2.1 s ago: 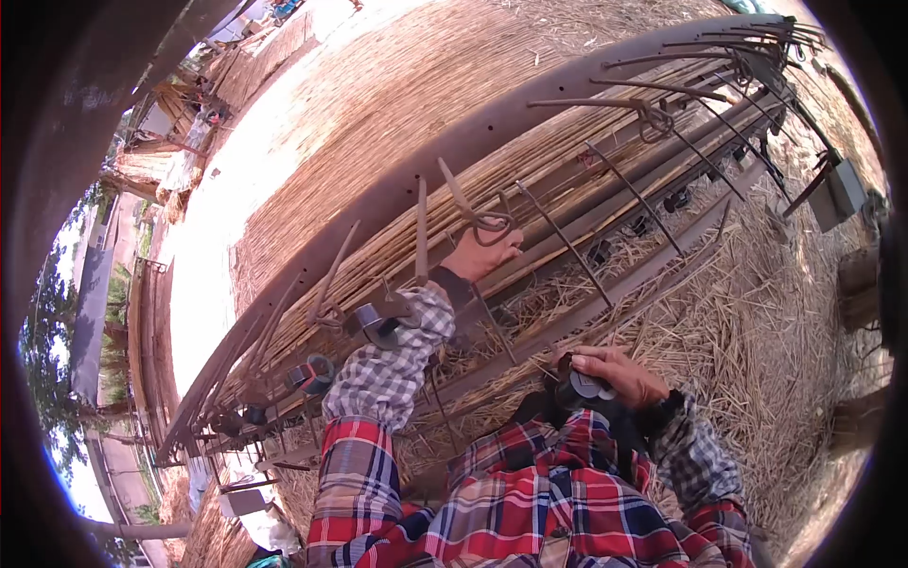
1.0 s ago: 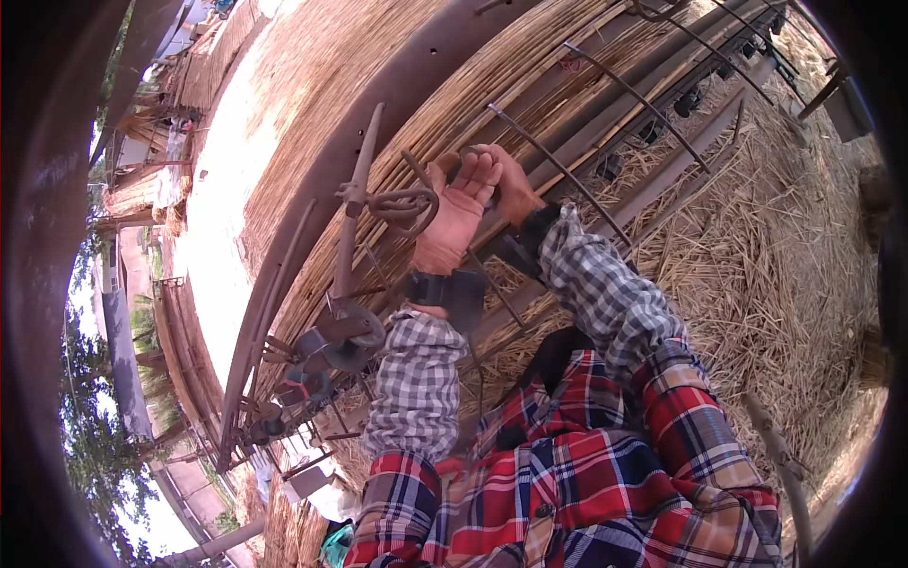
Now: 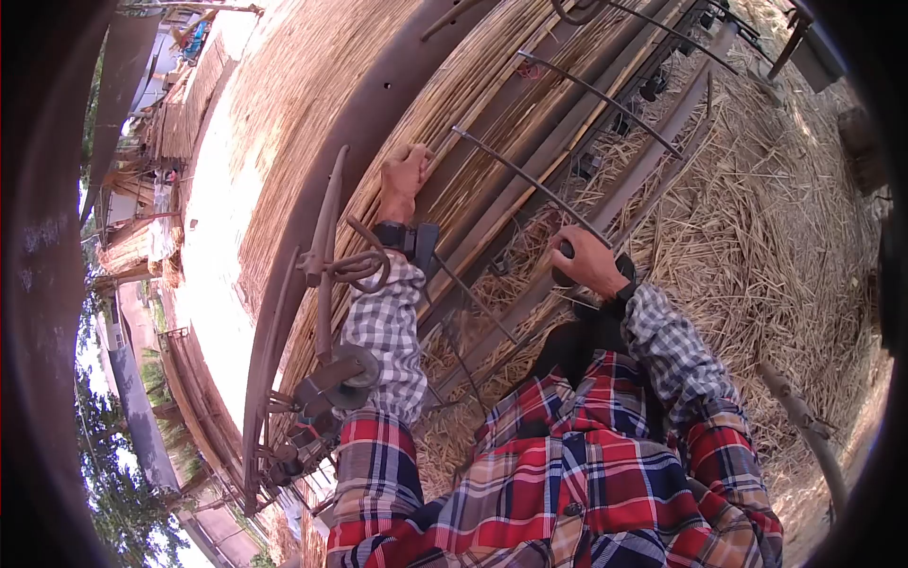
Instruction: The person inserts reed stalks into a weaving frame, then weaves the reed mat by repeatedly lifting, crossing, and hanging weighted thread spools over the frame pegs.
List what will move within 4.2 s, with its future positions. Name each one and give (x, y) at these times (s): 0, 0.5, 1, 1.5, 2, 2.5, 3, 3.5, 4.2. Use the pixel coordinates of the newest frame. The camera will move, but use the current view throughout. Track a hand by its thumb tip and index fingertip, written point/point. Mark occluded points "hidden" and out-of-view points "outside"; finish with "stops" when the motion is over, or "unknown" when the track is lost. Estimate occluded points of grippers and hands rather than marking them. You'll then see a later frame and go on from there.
dark green thread spool with metal holder: (566, 264) (593, 273) (617, 280) (475, 208) (459, 177) (458, 172) (453, 174) (504, 229) (587, 315)
left hand: (420, 145)/(428, 155) (441, 161)/(439, 153) (437, 155)/(437, 157) (416, 169)/(429, 177) (414, 195)/(426, 204) (431, 203)/(445, 214) (435, 211)/(451, 219) (441, 187)/(450, 196) (485, 202)/(478, 196)
right hand: (552, 253)/(559, 244) (583, 273)/(589, 257) (606, 283)/(610, 273) (472, 174)/(461, 185) (465, 143)/(439, 157) (463, 140)/(441, 154) (469, 140)/(440, 153) (498, 200)/(480, 210) (572, 324)/(574, 316)

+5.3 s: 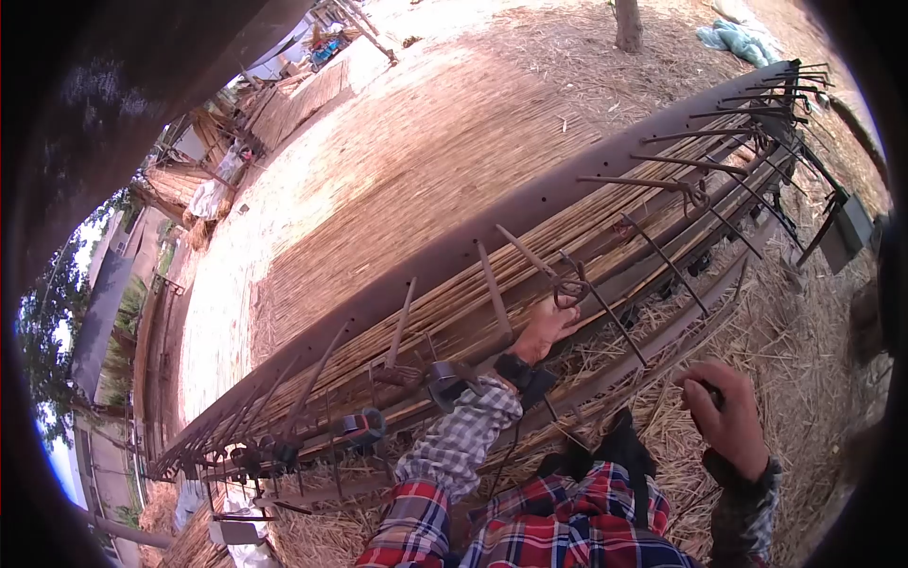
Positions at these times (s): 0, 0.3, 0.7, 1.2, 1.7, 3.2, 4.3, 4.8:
dark green thread spool with metal holder: (708, 400) (609, 266) (587, 265) (553, 293) (558, 313) stops
dark thread spool with metal holder: hidden hidden hidden hidden hidden (643, 355) (665, 353) (591, 284)
left hand: (573, 310)/(576, 305) (574, 308)/(574, 293) (568, 300)/(567, 284) (558, 317)/(557, 304) (544, 311)/(543, 317) (642, 307)/(646, 319) (602, 221)/(600, 243) (579, 219)/(596, 232)
right hand: (685, 393)/(683, 384) (593, 248)/(593, 241) (562, 258)/(567, 256) (557, 326)/(553, 246) (587, 287)/(600, 269) (653, 343)/(639, 326) (666, 324)/(653, 333) (605, 260)/(593, 265)

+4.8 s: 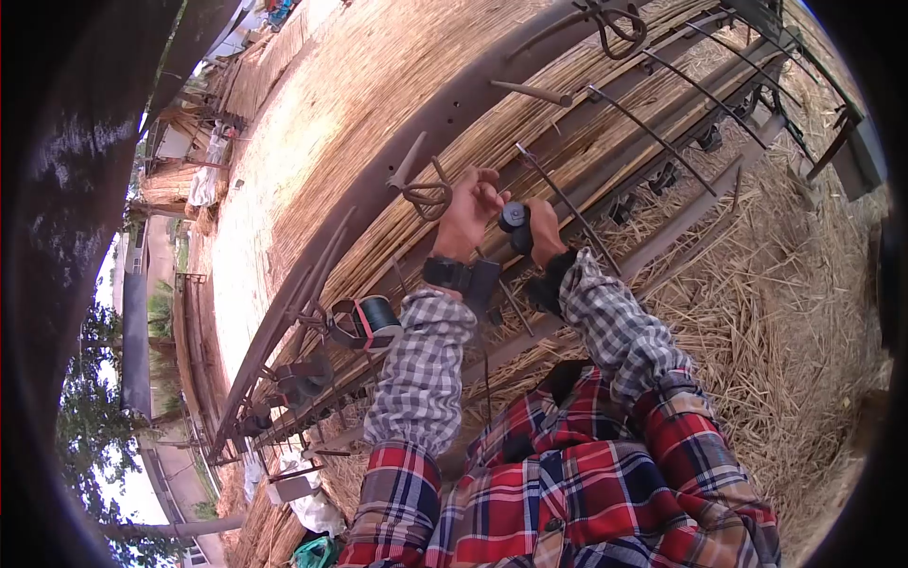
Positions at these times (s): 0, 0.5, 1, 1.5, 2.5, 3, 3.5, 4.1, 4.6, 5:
dark thread spool with metal holder: (516, 224) (503, 195) (507, 194) (572, 278) (611, 311) (610, 307) (566, 259) (498, 195) (519, 204) (567, 273)
left hand: (468, 166)/(494, 175) (458, 182)/(481, 176) (441, 193)/(467, 185) (471, 153)/(480, 163) (499, 183)/(499, 178) (513, 170)/(511, 176) (467, 186)/(482, 183) (470, 198)/(475, 199) (447, 201)/(466, 202) (500, 200)/(497, 203)
right hand: (529, 195)/(518, 202) (511, 169)/(496, 177) (514, 164)/(495, 172) (564, 253)/(567, 255) (600, 309)/(610, 298) (603, 293)/(609, 289) (503, 182)/(490, 185) (508, 165)/(485, 171) (518, 164)/(489, 172) (556, 242)/(553, 244)

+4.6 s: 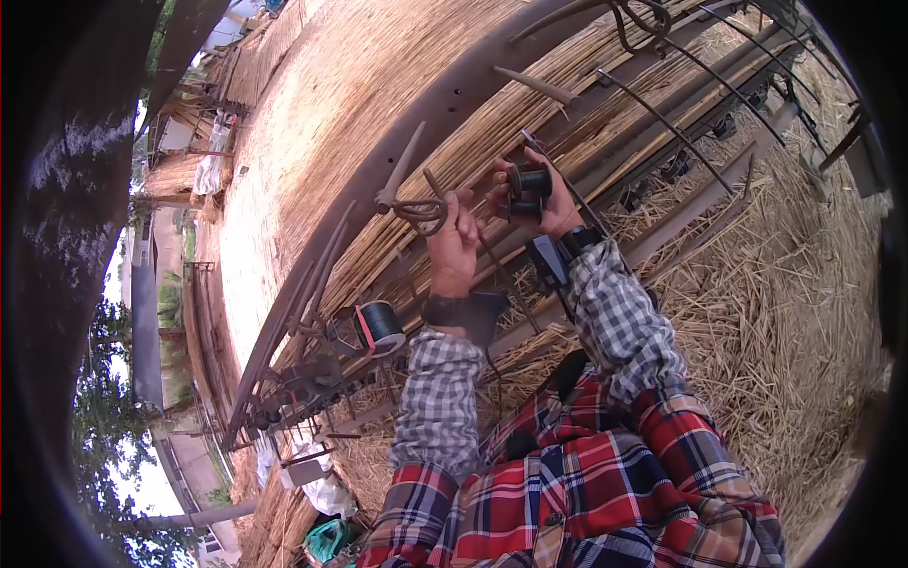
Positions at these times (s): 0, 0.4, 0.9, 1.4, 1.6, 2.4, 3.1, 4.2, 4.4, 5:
dark thread spool with metal holder: (528, 193) (577, 264) (609, 312) (635, 343) (633, 360) (480, 177) (477, 233) stops
left hand: (452, 192)/(472, 193) (507, 190)/(505, 193) (543, 194)/(540, 185) (553, 197)/(551, 193) (552, 184)/(552, 177) (536, 183)/(532, 171) (543, 205)/(556, 203) (647, 193)/(665, 205) (657, 201)/(668, 211) (652, 203)/(667, 206)
right hand: (527, 151)/(496, 161) (566, 233)/(563, 235) (592, 297)/(600, 289) (629, 349)/(643, 335) (631, 373)/(647, 353) (432, 173)/(436, 163) (569, 215)/(571, 134) (666, 226)/(653, 211) (678, 233)/(666, 218) (676, 234)/(658, 230)

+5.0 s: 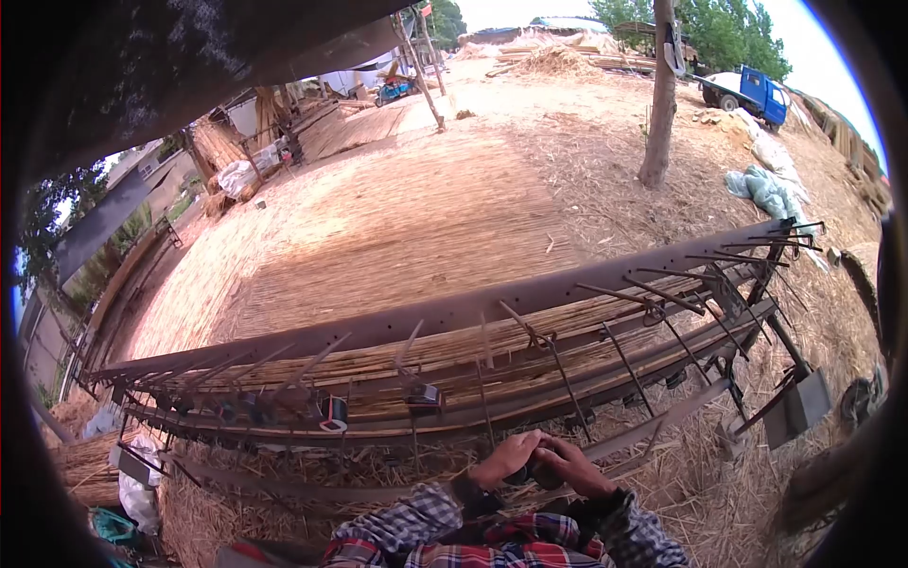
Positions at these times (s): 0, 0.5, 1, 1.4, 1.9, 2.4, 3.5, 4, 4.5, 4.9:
dark thread spool with metal holder: (536, 469) (528, 466) (535, 475) (550, 486) (554, 493) (580, 547) (524, 359) (528, 368) (537, 450) (549, 464)
left hand: (536, 432)/(549, 438) (545, 427)/(543, 426) (520, 381)/(528, 375) (522, 378)/(522, 373) (523, 372)/(525, 368) (527, 368)/(525, 364) (500, 348)/(512, 355) (493, 349)/(497, 363) (513, 327)/(515, 335) (513, 337)/(511, 338)
right hand: (540, 452)/(531, 448) (532, 452)/(528, 437) (553, 456)/(526, 459) (563, 468)/(536, 472) (569, 476)/(540, 481) (597, 526)/(560, 535) (541, 347)/(528, 347) (542, 349)/(527, 348) (532, 438)/(534, 442) (542, 458)/(550, 455)

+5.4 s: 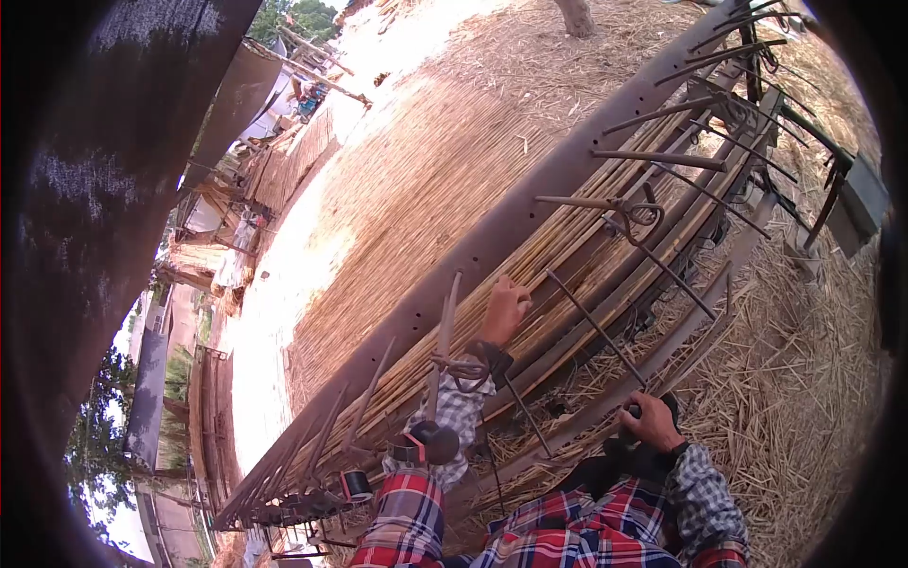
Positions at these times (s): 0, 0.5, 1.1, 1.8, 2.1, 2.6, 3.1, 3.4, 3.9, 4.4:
dark thread spool with metal holder: (631, 420) (600, 387) (524, 319) (557, 349) (601, 389) (610, 452) (634, 454) (645, 479) (684, 509) (511, 350)
left hand: (529, 305)/(528, 301) (528, 291)/(534, 307) (482, 329)/(495, 329) (511, 315)/(518, 328) (533, 333)/(525, 332) (548, 337)/(543, 330) (551, 336)/(549, 333) (561, 330)/(563, 327) (553, 328)/(562, 323) (562, 332)/(557, 310)
right hand: (622, 416)/(629, 407) (596, 360)/(597, 369) (536, 291)/(520, 298) (556, 329)/(543, 335) (587, 382)/(596, 377) (597, 435)/(603, 429) (621, 450)/(632, 440) (633, 477)/(651, 464) (664, 503)/(678, 495) (476, 348)/(485, 335)

